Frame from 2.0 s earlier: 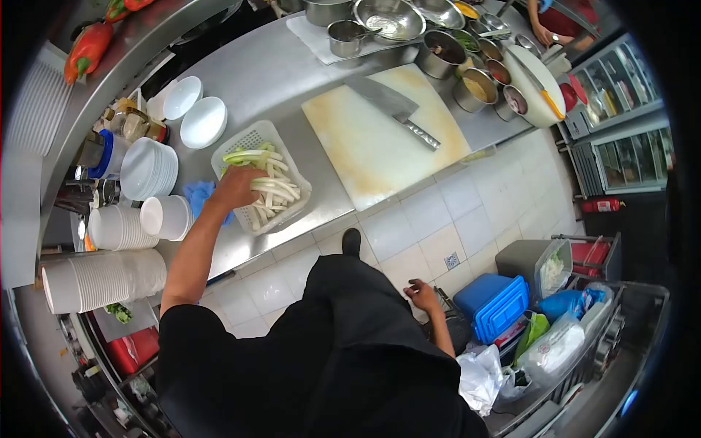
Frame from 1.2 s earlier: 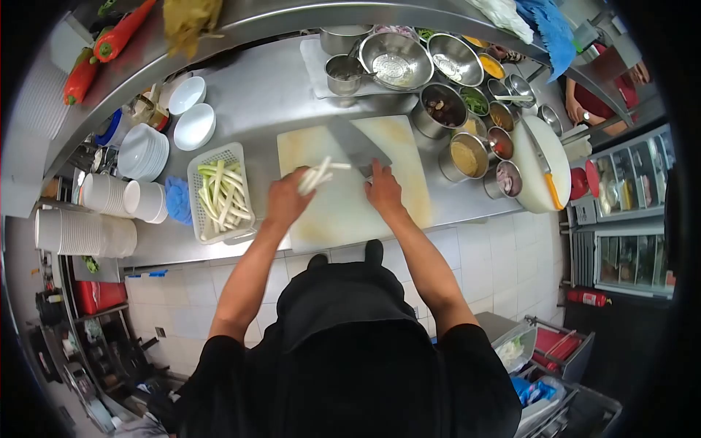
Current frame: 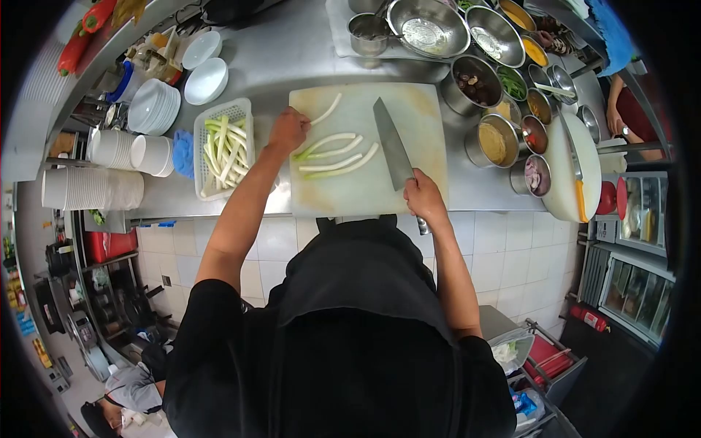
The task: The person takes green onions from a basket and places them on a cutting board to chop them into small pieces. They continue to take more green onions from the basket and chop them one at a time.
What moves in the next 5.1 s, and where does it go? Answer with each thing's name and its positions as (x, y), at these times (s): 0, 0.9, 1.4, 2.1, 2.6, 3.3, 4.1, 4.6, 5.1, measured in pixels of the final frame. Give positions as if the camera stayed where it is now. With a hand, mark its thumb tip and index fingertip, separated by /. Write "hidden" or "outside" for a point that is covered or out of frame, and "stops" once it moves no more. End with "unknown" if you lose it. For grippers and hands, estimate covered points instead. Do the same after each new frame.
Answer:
large steel chef's knife: (396, 157) (398, 171) (394, 177) (389, 180) (385, 180) (377, 178) (386, 177) (380, 177) (372, 177)
bunch of green onions: (334, 161) (348, 165) (345, 168) (342, 168) (340, 169) (339, 171) (351, 169) stops
left hand: (306, 123)/(307, 117) (359, 172)/(362, 152) (360, 176)/(364, 157) (363, 170)/(366, 160) (361, 171)/(365, 160) (361, 172)/(364, 163) (368, 168)/(372, 159) (362, 171)/(365, 159) (353, 172)/(357, 162)
right hand: (411, 178)/(405, 177) (409, 201)/(410, 190) (408, 211)/(410, 199) (402, 205)/(405, 198) (396, 208)/(399, 199) (389, 211)/(394, 197) (399, 202)/(400, 191) (392, 202)/(395, 191) (381, 204)/(386, 192)

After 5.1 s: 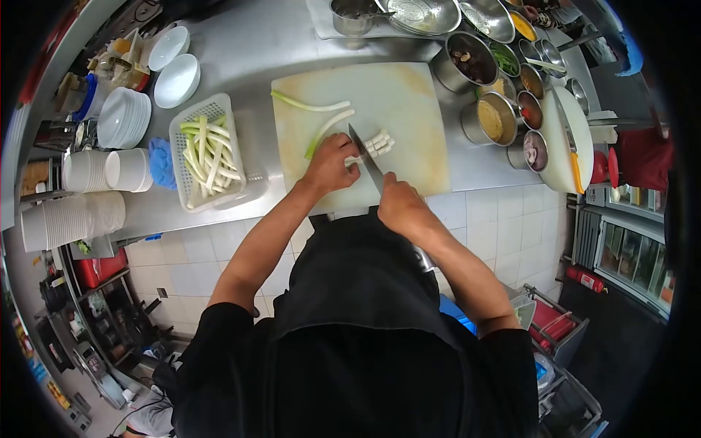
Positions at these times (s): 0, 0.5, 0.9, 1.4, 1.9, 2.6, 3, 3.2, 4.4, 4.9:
large steel chef's knife: (370, 164) (379, 157) (372, 163) (367, 165) (367, 162) (360, 167) (358, 168) (368, 161) (350, 170) (349, 175)
curved green onion stalk: (326, 126) (326, 126) (326, 126) (326, 126) (326, 126) (326, 126) (326, 126) (326, 126) (326, 126) (315, 134)
left hand: (353, 162)/(356, 152) (363, 160)/(365, 150) (355, 164)/(359, 153) (350, 166)/(352, 154) (350, 167)/(351, 156) (342, 170)/(342, 159) (337, 172)/(334, 164) (341, 171)/(343, 158) (334, 174)/(334, 164) (304, 156)/(301, 148)
right hand: (389, 195)/(391, 181) (401, 188)/(403, 178) (396, 197)/(396, 183) (389, 197)/(391, 181) (389, 190)/(392, 178) (382, 199)/(386, 185) (377, 193)/(382, 184) (385, 191)/(392, 183) (373, 200)/(377, 189) (371, 209)/(375, 198)

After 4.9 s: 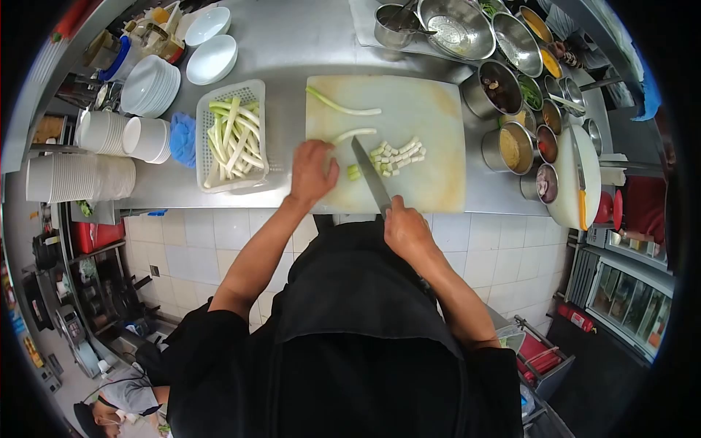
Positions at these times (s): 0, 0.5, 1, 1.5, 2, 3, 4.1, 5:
large steel chef's knife: (373, 180) (381, 165) (361, 165) (355, 159) (350, 169) (346, 187) (364, 163) (358, 167)
curved green onion stalk: (344, 136) (336, 159) (337, 167) (340, 168) (336, 174) hidden hidden hidden
long green onion stalk: (342, 108) (342, 108) (342, 108) (342, 108) (342, 108) (347, 109) (328, 170) (333, 174)
left hand: (332, 155)/(331, 146) (317, 181)/(318, 169) (321, 181)/(323, 169) (330, 178)/(332, 167) (328, 184)/(327, 175) (311, 94)/(324, 83) (296, 177)/(307, 166) (315, 179)/(322, 168)
right hand: (390, 216)/(395, 206) (394, 204)/(400, 195) (379, 198)/(383, 186) (376, 196)/(380, 187) (373, 201)/(375, 190) (363, 208)/(371, 204) (382, 193)/(387, 184) (378, 200)/(381, 191)

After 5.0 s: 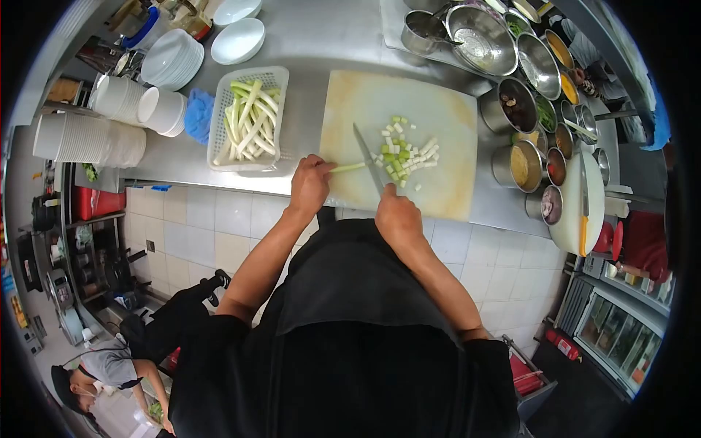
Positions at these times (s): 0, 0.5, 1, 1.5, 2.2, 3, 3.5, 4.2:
pale green onion stalk: hidden hidden hidden hidden (255, 138) (342, 174) stops
left hand: (326, 170)/(335, 160) (341, 173)/(342, 158) (338, 175)/(337, 161) (342, 173)/(338, 163) (247, 135)/(243, 129) (317, 178)/(313, 177) (326, 184)/(322, 178) (332, 181)/(331, 174)
right hand: (387, 198)/(390, 190) (383, 198)/(387, 193) (385, 199)/(388, 191) (377, 203)/(381, 192) (393, 184)/(399, 179) (385, 199)/(391, 193) (388, 203)/(390, 195) (381, 200)/(386, 199)

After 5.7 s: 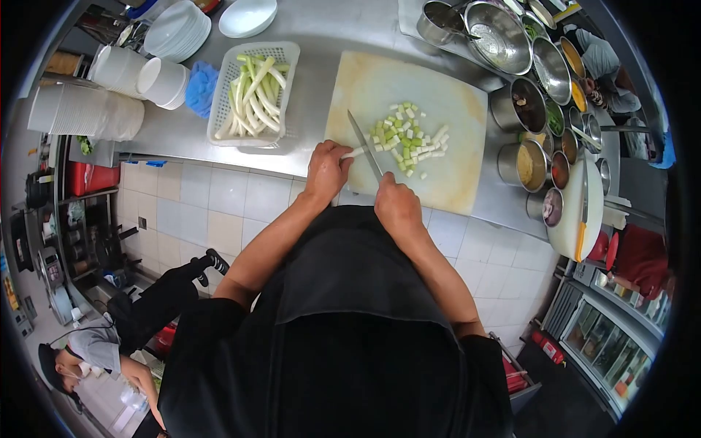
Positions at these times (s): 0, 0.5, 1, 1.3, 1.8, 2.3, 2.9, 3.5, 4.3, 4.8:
large steel chef's knife: (368, 151) (364, 153) (368, 151) (350, 166) (384, 151) (389, 161) (397, 146) (400, 148) (378, 144) (374, 154)
long white green onion stalk: hidden hidden hidden hidden (260, 75) (417, 80) (308, 120) (328, 129) (339, 156) (337, 160)
left hand: (348, 159)/(350, 148) (342, 160)/(340, 148) (345, 158)/(339, 148) (296, 139)/(291, 132) (257, 83)/(250, 78) (421, 66)/(413, 47) (320, 116)/(311, 107) (316, 131)/(298, 122) (315, 167)/(312, 159) (320, 168)/(317, 159)
right hand: (383, 184)/(388, 183) (384, 189)/(387, 186) (386, 188)/(391, 188) (366, 187)/(373, 187) (394, 172)/(400, 170) (397, 174)/(400, 172) (399, 176)/(395, 172) (401, 173)/(395, 174) (391, 185)/(396, 184) (390, 188)/(393, 187)

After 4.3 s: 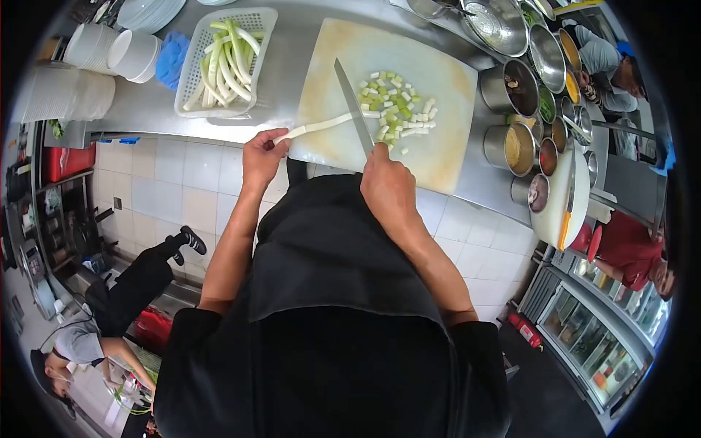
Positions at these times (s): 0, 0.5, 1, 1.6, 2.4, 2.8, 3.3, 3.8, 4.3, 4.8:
large steel chef's knife: (357, 114) (352, 125) (342, 119) (364, 120) (362, 120) (361, 119) (340, 116) (351, 119) (334, 125) (335, 134)
long white green onion stalk: (314, 127) (311, 132) (310, 135) (331, 125) (328, 125) (328, 124) (329, 124) (332, 122) (321, 127) hidden
left hand: (288, 138)/(285, 130) (293, 139)/(290, 130) (297, 142)/(295, 131) (314, 131)/(317, 125) (314, 136)/(319, 125) (312, 135)/(318, 125) (313, 136)/(319, 125) (327, 128)/(324, 118) (319, 130)/(312, 118) (209, 67)/(206, 63)
right hand: (369, 159)/(375, 159) (369, 162)/(372, 162) (364, 164)/(367, 158) (377, 159)/(381, 150) (379, 165)/(383, 149) (379, 158)/(383, 151) (364, 163)/(367, 158) (372, 163)/(376, 157) (357, 166)/(360, 158) (353, 160)/(360, 153)

